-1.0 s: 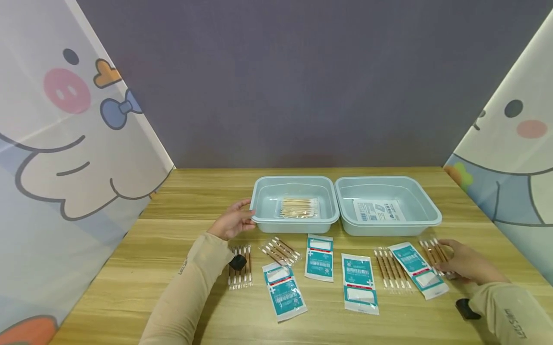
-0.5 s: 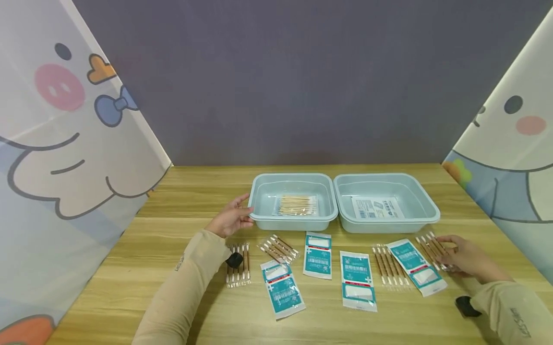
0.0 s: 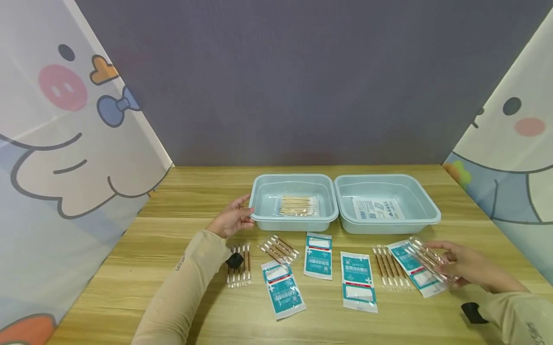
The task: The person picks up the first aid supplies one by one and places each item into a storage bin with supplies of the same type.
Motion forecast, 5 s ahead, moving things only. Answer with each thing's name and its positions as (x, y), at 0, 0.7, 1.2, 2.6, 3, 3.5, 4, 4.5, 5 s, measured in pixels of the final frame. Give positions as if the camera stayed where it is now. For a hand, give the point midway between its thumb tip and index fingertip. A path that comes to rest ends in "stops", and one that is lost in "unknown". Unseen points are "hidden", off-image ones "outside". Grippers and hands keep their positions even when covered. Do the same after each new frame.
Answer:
clear pack of brown cotton swabs: (429, 260) (410, 247) (399, 237) (344, 196) (331, 191) (317, 182) (306, 181) (300, 184) (298, 186)
right hand: (438, 262) (419, 249) (407, 237) (351, 196) (337, 190) (323, 183) (310, 180) (302, 182) (299, 185)

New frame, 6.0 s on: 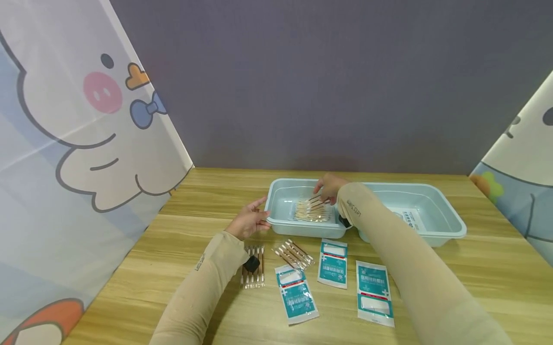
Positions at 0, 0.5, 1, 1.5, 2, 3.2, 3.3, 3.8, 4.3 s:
clear pack of brown cotton swabs: (316, 204) (311, 216) stops
right hand: (319, 198) (321, 196) (310, 198) (298, 214) (291, 243) (291, 265) stops

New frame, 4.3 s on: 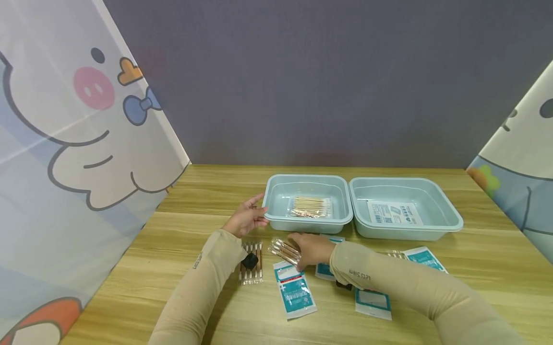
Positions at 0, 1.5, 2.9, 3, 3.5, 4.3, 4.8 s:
clear pack of brown cotton swabs: (286, 251) (289, 249) (295, 215) (296, 214) (295, 199) (292, 197) (294, 188)
right hand: (291, 259) (295, 254) (301, 220) (302, 218) (302, 203) (298, 198) (301, 190)

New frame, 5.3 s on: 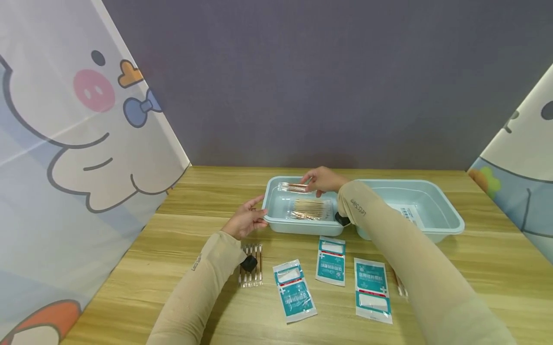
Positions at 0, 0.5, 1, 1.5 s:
clear pack of brown cotton swabs: (296, 187) (300, 192) (305, 198) (308, 208)

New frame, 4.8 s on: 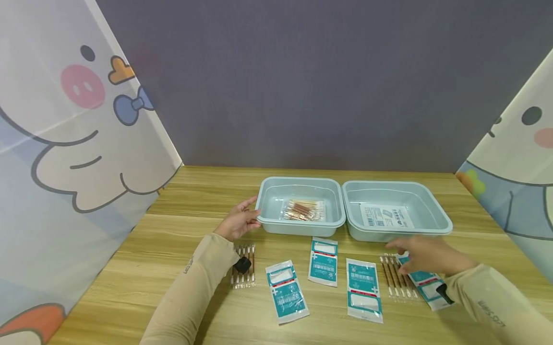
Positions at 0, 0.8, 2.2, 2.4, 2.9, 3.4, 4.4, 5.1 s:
clear pack of brown cotton swabs: (397, 275) (397, 277) (384, 292) (384, 293) (369, 283) (369, 268) (344, 234) (321, 207)
teal and white bandage packet: (364, 289) (364, 289) (359, 289) (358, 289) (339, 277) stops
right hand: (398, 268) (393, 270) (382, 281) (379, 283) (378, 276) (376, 261) (355, 229) (334, 200)

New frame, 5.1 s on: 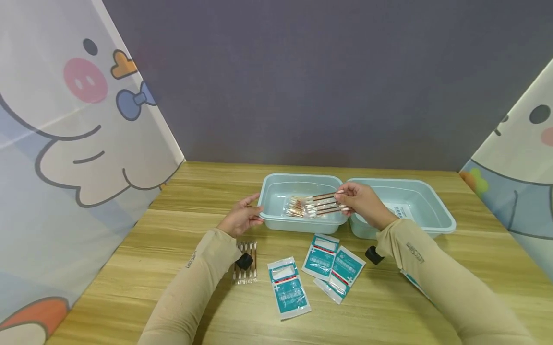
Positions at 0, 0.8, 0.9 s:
clear pack of brown cotton swabs: (324, 204) (313, 183) (311, 180)
right hand: (337, 198) (321, 173) (319, 172)

